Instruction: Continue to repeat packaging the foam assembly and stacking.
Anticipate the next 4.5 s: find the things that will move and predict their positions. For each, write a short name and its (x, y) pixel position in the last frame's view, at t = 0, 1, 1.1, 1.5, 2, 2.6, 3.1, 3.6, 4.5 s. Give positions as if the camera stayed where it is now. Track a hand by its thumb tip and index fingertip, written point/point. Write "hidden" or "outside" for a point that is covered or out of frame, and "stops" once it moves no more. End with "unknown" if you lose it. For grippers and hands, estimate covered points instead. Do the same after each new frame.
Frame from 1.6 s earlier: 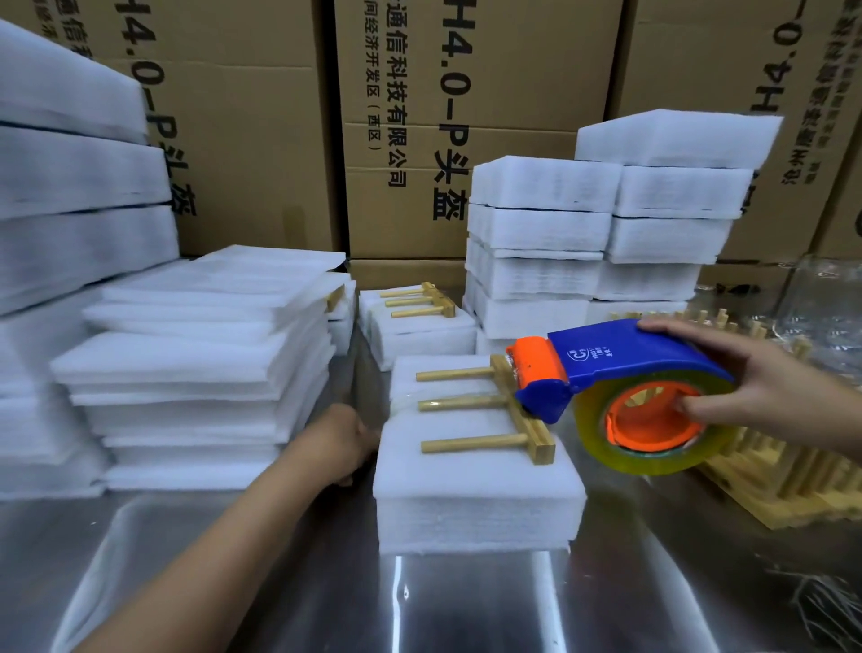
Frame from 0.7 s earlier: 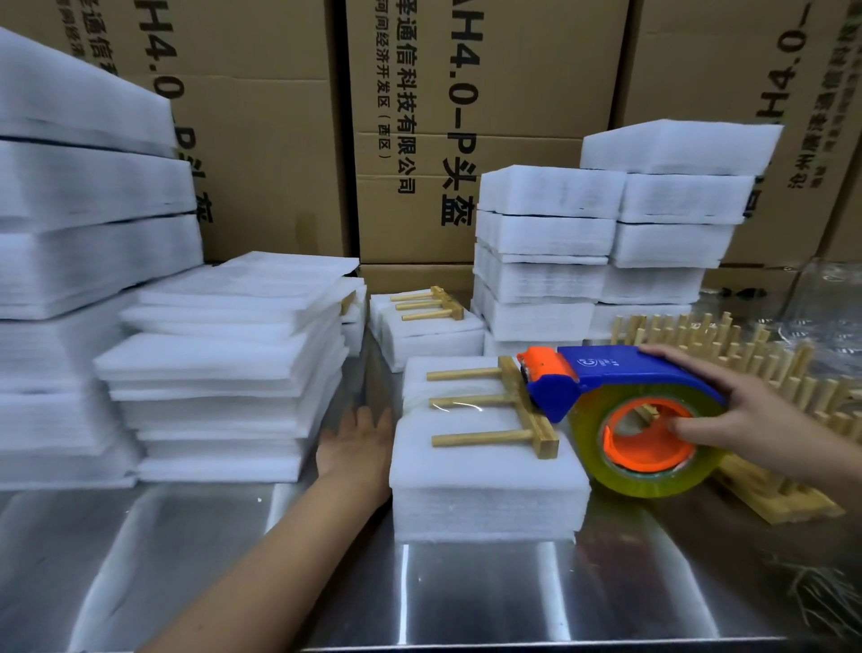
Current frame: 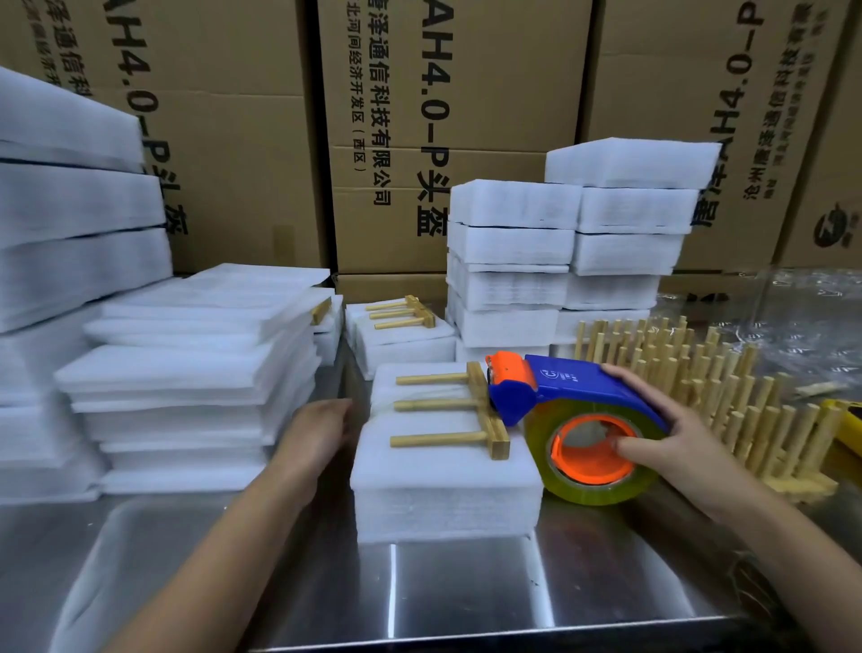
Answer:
blue and orange tape dispenser: (576, 420) (534, 419) (525, 419) (522, 420) (530, 430) (556, 435) (642, 463) (584, 451) (573, 444)
foam package with taped wooden rack: (446, 454) (384, 447) (379, 449) (394, 461) stops
left hand: (351, 405)/(365, 421) (353, 405)/(365, 421) (342, 405)/(346, 415) (463, 442)/(423, 348) (455, 445)/(425, 358) (454, 446)/(424, 357) (450, 446)/(424, 359) (451, 446)/(422, 361) (452, 451)/(453, 367)
right hand: (610, 449)/(596, 369) (561, 445)/(560, 371) (551, 446)/(546, 372) (549, 451)/(547, 371) (562, 465)/(560, 373) (590, 473)/(588, 371) (688, 523)/(664, 403) (624, 473)/(571, 379) (602, 441)/(527, 382)

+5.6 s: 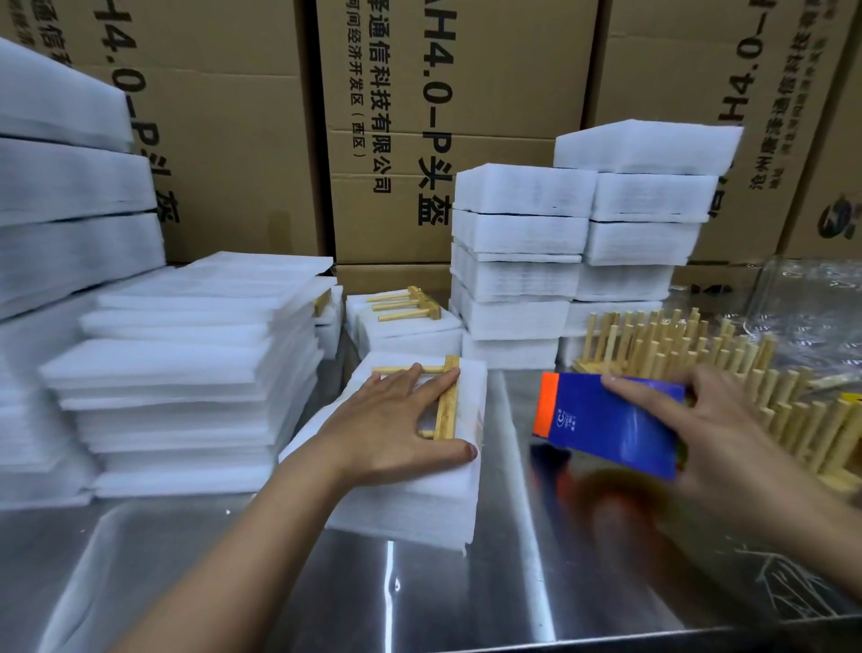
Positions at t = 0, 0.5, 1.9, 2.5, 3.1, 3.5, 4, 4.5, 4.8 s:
blue and orange tape dispenser: (622, 425) (582, 421) (559, 380) stops
foam package with taped wooden rack: (401, 458) (405, 458) (450, 365) (371, 205) (304, 244) hidden hidden hidden (289, 257)
white foam cover sheet: (226, 277) (226, 277) (226, 277) (226, 277) (226, 277) (258, 222) (254, 174) (198, 262) (203, 286)
bunch of thin foam sheets: (202, 306) (202, 306) (202, 306) (202, 306) (202, 306) (262, 249) (230, 221) (163, 330) (168, 343)
left hand: (472, 452)/(465, 361) (472, 454)/(463, 362) (399, 350)/(433, 360) (386, 365)/(402, 372) (399, 371)/(420, 370) (401, 374)/(411, 377) (398, 373)/(410, 378) (395, 371)/(409, 374) (390, 373)/(410, 371)
right hand: (639, 495)/(610, 384) (570, 464)/(547, 427) (474, 399)/(512, 316) (373, 232)/(378, 176) (343, 229)/(354, 228) (340, 242)/(324, 259) (312, 224)/(325, 209) (309, 302)/(258, 274) (350, 333)/(257, 294)

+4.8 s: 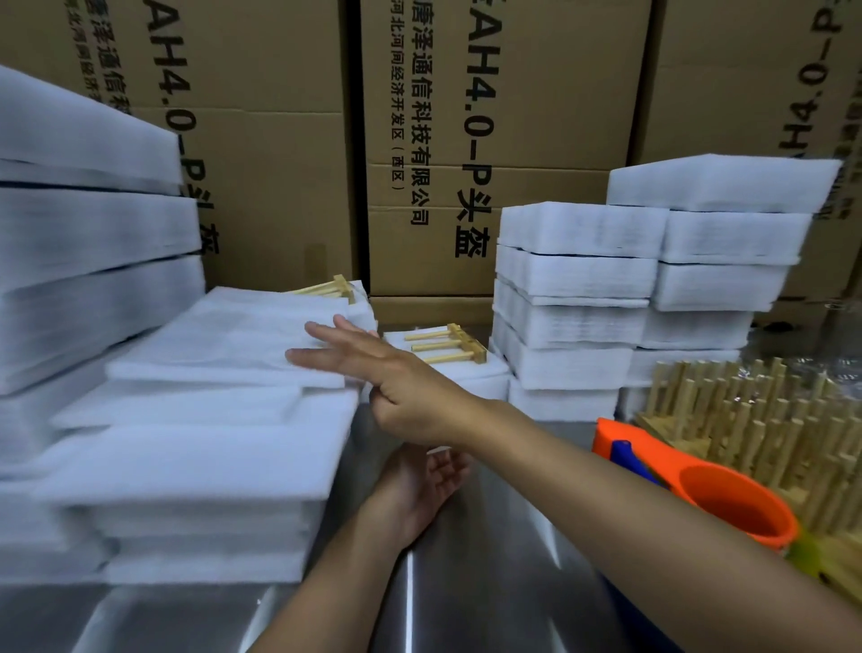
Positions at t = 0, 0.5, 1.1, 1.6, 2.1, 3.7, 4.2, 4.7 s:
foam block holding six cups: (582, 230) (582, 230) (572, 232) (569, 192) (544, 304) (507, 565) stops
white foam cover sheet: (236, 337) (236, 337) (236, 337) (236, 337) (236, 337) (270, 250) (465, 314) (604, 360)
left hand: (436, 429)/(458, 427) (449, 432)/(459, 437) (449, 437)/(462, 439) (449, 437)/(462, 442) (440, 436)/(455, 439) (399, 436)/(401, 439) (413, 417)/(424, 432) (439, 387)/(352, 332)
right hand: (400, 391)/(302, 347) (554, 261)/(539, 177) (590, 248)/(582, 206) (581, 216)/(575, 169) (572, 387)/(549, 292) (459, 295)/(446, 279) unknown

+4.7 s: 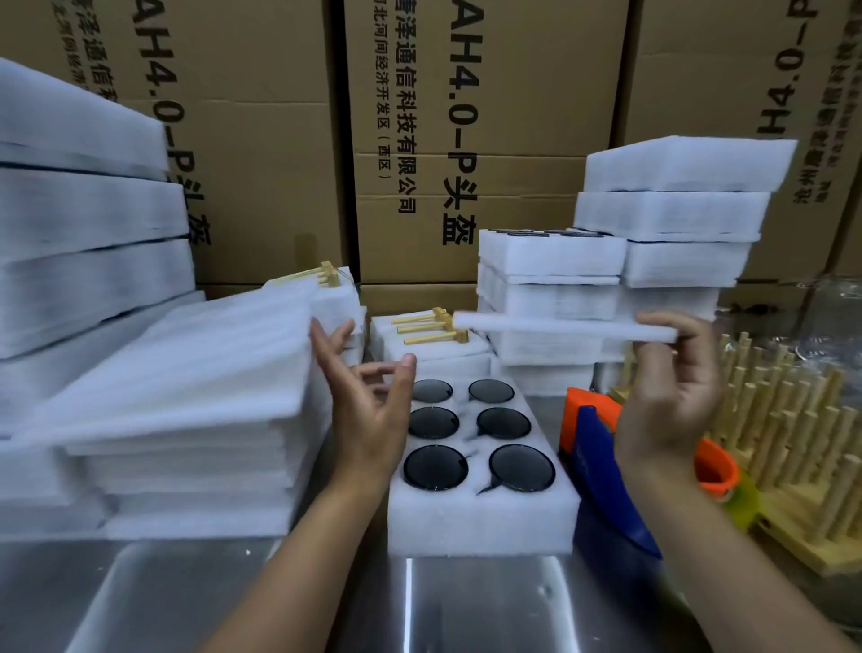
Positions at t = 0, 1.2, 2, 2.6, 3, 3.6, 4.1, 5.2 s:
white foam cover sheet: (563, 326) (461, 422) (484, 438) (482, 439) (482, 440) (507, 475) stops
bunch of thin foam sheets: (195, 366) (171, 369) stops
left hand: (411, 353)/(328, 302) (386, 352)/(439, 376) (461, 409)/(429, 395) (443, 412)/(407, 388) (448, 418)/(421, 395) (465, 349)/(439, 351) (470, 355)/(472, 374) (519, 400)/(474, 368)
right hand: (651, 341)/(647, 318) (531, 431)/(505, 390) (511, 434)/(504, 377) (491, 417)/(501, 393) (478, 412)/(504, 376) (439, 407)/(453, 367) (471, 401)/(465, 387) (686, 371)/(675, 363)

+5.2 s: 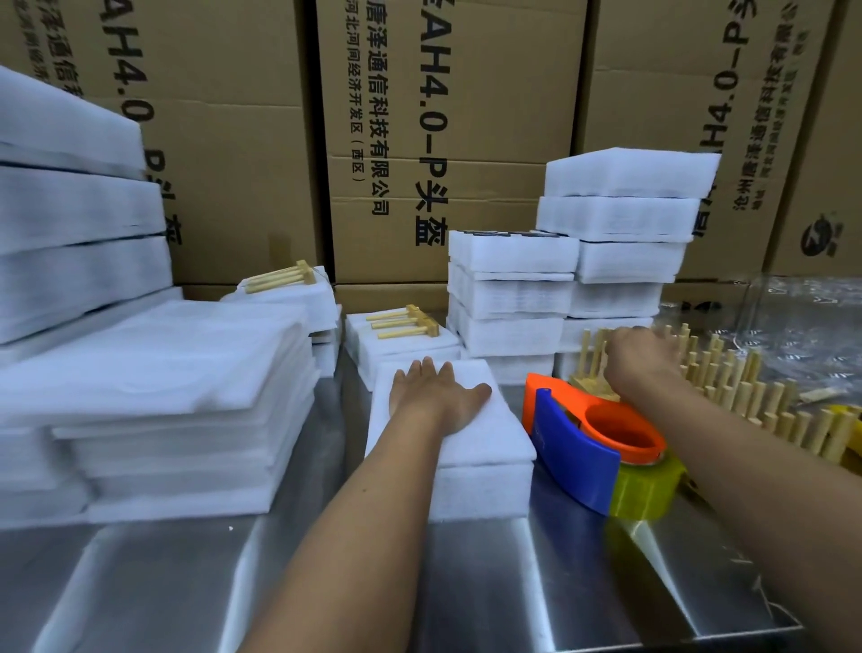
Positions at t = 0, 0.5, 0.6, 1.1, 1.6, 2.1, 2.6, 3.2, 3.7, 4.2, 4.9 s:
blue and orange tape dispenser: (603, 444) (603, 444) (603, 444) (603, 444) (603, 444) (603, 444) (603, 444) (603, 444) (603, 444) (603, 444) (576, 420)
three-peg wooden rack: (595, 366) (587, 370) (586, 369) (560, 342) (503, 360) (464, 381) (466, 382) (467, 398) (476, 401) stops
left hand: (484, 385)/(443, 358) (484, 383)/(445, 358) (484, 384)/(445, 358) (484, 384)/(445, 359) (467, 377)/(442, 357) (478, 385)/(458, 361) (407, 358)/(384, 339) (455, 350)/(445, 351) (461, 373)/(439, 369) (459, 379)/(437, 365) (467, 377)/(449, 353)
right hand: (629, 355)/(621, 350) (612, 349)/(599, 342) (603, 341)/(595, 331) (589, 319)/(581, 307) (499, 327)/(496, 317) (486, 329)/(477, 327) (486, 371)/(477, 369) (480, 377)/(465, 356) (479, 389)/(460, 374) (471, 383)/(451, 376) (525, 403)/(566, 372)

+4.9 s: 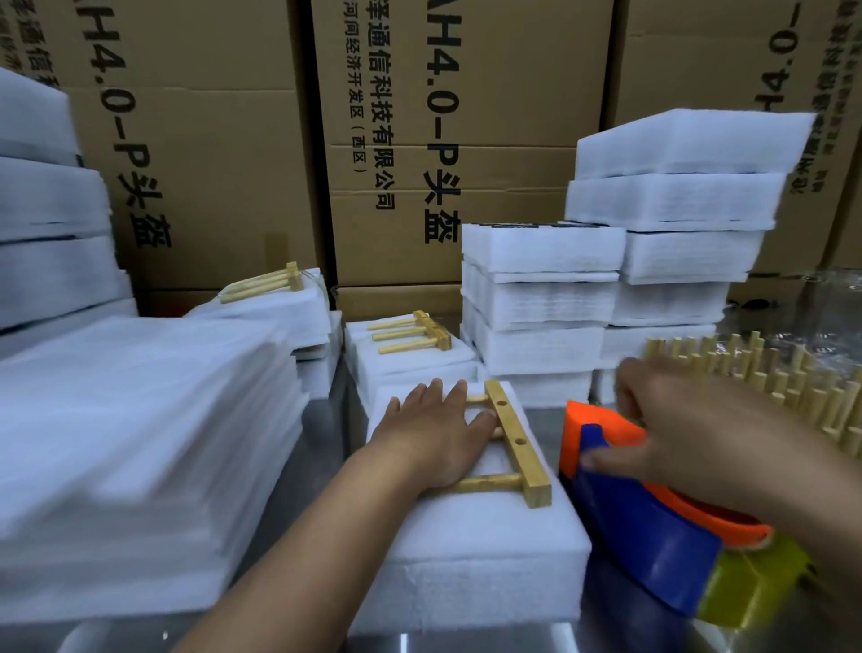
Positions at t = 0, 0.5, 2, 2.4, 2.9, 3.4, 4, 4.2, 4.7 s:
blue and orange tape dispenser: (673, 518) (651, 419) (582, 382) (553, 356) (523, 359) (495, 364) (493, 369) (495, 363) (475, 372)
left hand: (487, 409)/(464, 374) (487, 408)/(463, 373) (523, 388)/(527, 365) (506, 393)/(511, 351) (506, 401)/(506, 358) (446, 382)/(475, 339) (419, 329)/(434, 343) (417, 316)/(437, 342) (416, 324)/(420, 344)
right hand: (570, 455)/(626, 411) (624, 394)/(608, 388) (636, 316)/(622, 310) (620, 308)/(584, 292) (568, 392)/(567, 271) (556, 384)/(565, 272) (554, 392)/(568, 281) (554, 391)/(572, 283) (555, 397)/(566, 279)

